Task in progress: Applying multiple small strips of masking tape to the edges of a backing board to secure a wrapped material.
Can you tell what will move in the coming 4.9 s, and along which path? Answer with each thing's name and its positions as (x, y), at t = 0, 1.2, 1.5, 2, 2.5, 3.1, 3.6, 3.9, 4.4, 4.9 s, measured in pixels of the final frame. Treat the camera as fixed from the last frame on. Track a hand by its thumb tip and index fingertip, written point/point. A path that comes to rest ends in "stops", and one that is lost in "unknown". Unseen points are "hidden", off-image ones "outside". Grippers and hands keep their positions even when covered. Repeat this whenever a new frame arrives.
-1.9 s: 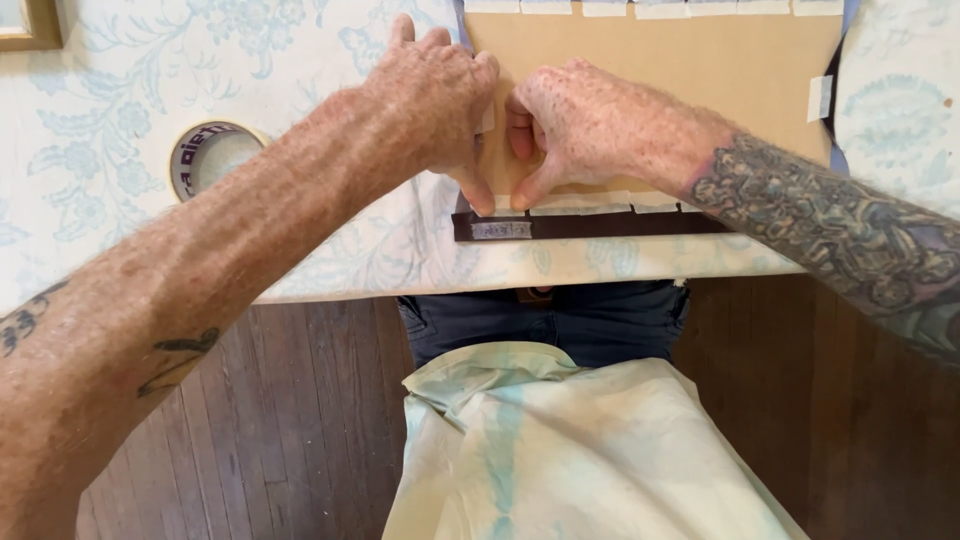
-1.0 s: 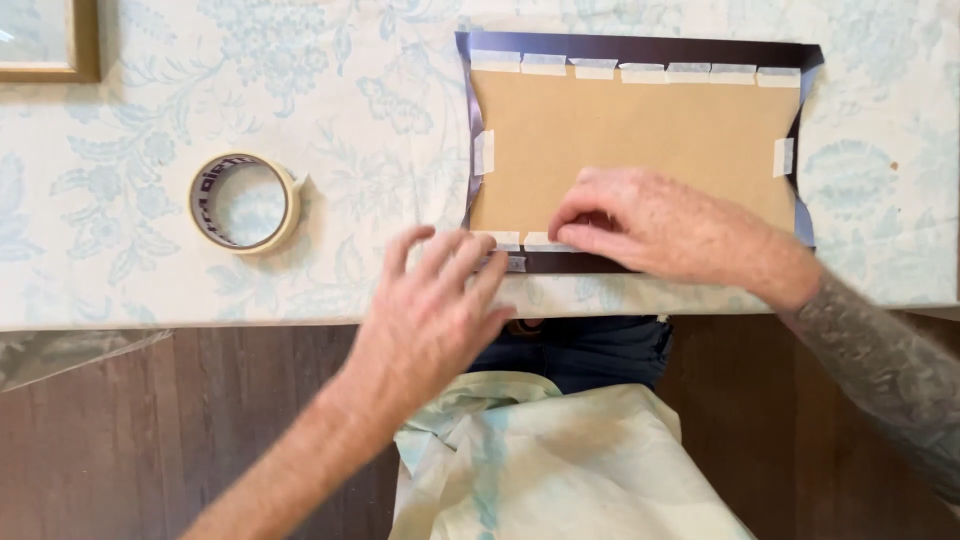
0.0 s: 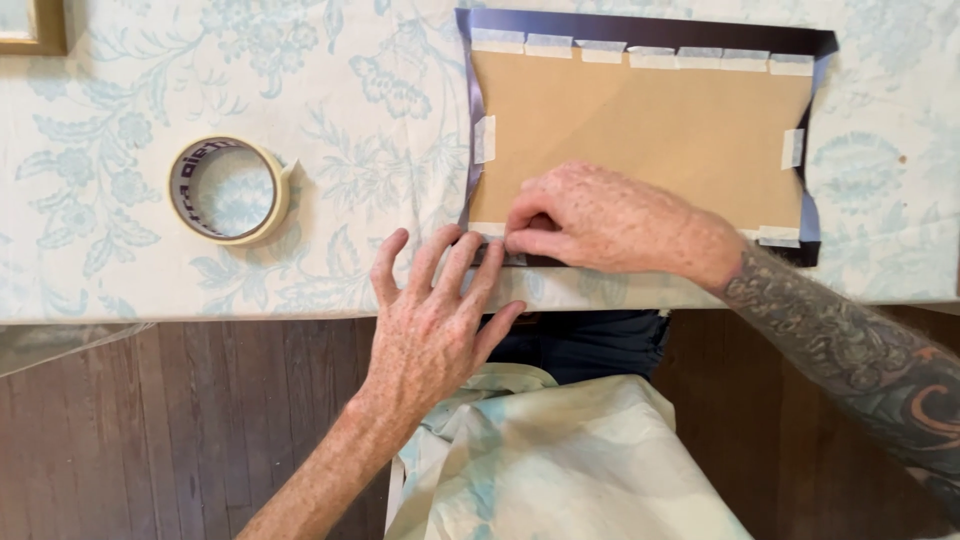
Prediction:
left hand: (524, 298)/(495, 246) (512, 302)/(479, 260) (500, 295)/(468, 263) (504, 296)/(469, 259) (509, 298)/(472, 256) (512, 297)/(477, 255) (512, 293)/(479, 259) (503, 272)/(500, 261) (572, 271)/(581, 243) (593, 260)/(598, 267)
right hand: (501, 247)/(520, 249) (481, 218)/(471, 206) (495, 209)/(487, 218) (492, 217)/(471, 227) (459, 232)/(486, 243) (450, 228)/(478, 238) (507, 229)/(519, 225) (649, 121)/(633, 114) (642, 204)/(660, 216) (713, 30)/(691, 11)

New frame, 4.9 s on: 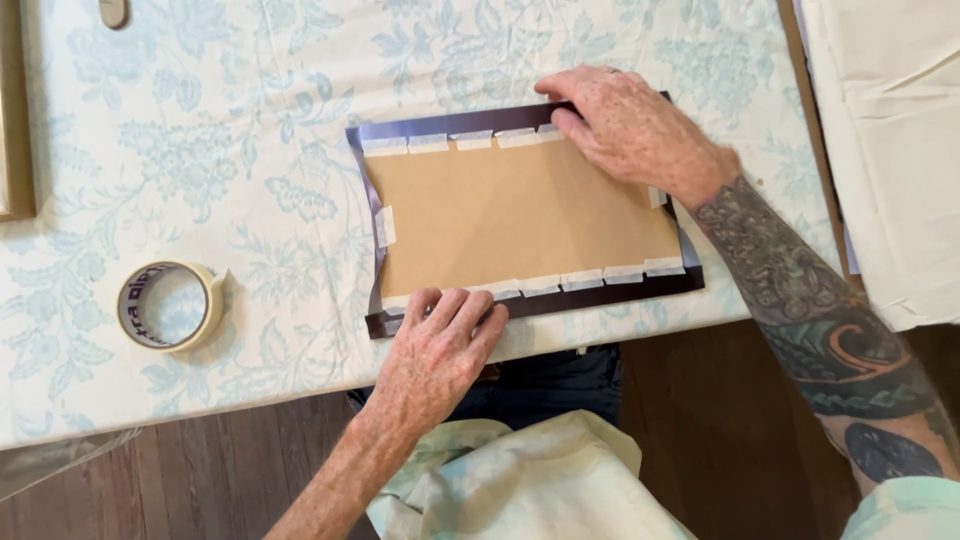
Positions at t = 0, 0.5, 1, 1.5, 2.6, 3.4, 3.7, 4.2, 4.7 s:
left hand: (486, 316)/(494, 321) (484, 331)/(495, 324) (503, 334)/(516, 308) (559, 347)/(553, 297) (541, 395)/(535, 368) (550, 389)/(542, 346) (522, 341)/(500, 279) (516, 331)/(490, 275) (499, 316)/(488, 275)
right hand: (552, 113)/(536, 100) (510, 280)/(524, 286) (584, 251)/(602, 257) (658, 251)/(671, 262) (641, 279)/(649, 284) (597, 257)/(591, 255) (579, 163)/(581, 170) (522, 139)/(536, 148) (437, 135)/(453, 147)

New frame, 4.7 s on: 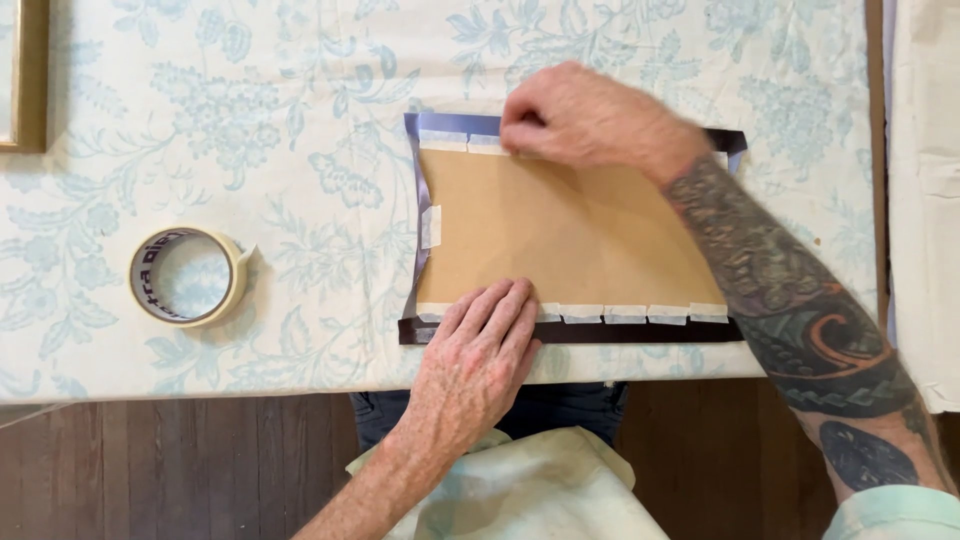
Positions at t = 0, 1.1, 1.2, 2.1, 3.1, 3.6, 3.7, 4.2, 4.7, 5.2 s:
brown backing board with dark wrapped edges: (576, 229) (576, 229) (576, 229) (573, 231) (514, 177) (510, 188) stops
roll of masking tape: (187, 276) (187, 276) (187, 276) (187, 276) (187, 276) (187, 276) (187, 276) (187, 276) (201, 283) (290, 336)
left hand: (539, 339)/(535, 295) (525, 335)/(549, 311) (527, 334)/(549, 310) (533, 336)/(549, 326) (453, 267)/(418, 212) (441, 280)/(428, 235) (453, 286)/(436, 239) (466, 299)/(458, 255) (261, 307)/(234, 266) (335, 363)/(331, 321)
right hand: (504, 136)/(515, 151) (529, 141)/(536, 149) (514, 132)/(525, 146) (579, 124)/(575, 108) (642, 277)/(647, 228) (636, 305)/(632, 266) (638, 305)/(635, 266) (622, 306)/(623, 265) (482, 350)/(467, 322) (325, 343)/(312, 299)

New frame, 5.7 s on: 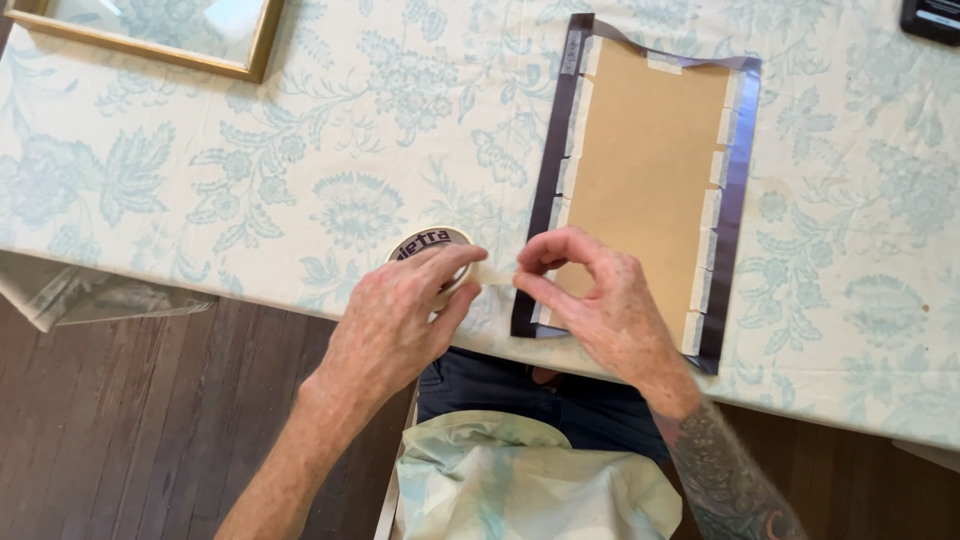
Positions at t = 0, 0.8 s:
roll of masking tape: (434, 270) (453, 265)
left hand: (471, 291)/(489, 254) (501, 273)/(512, 259)

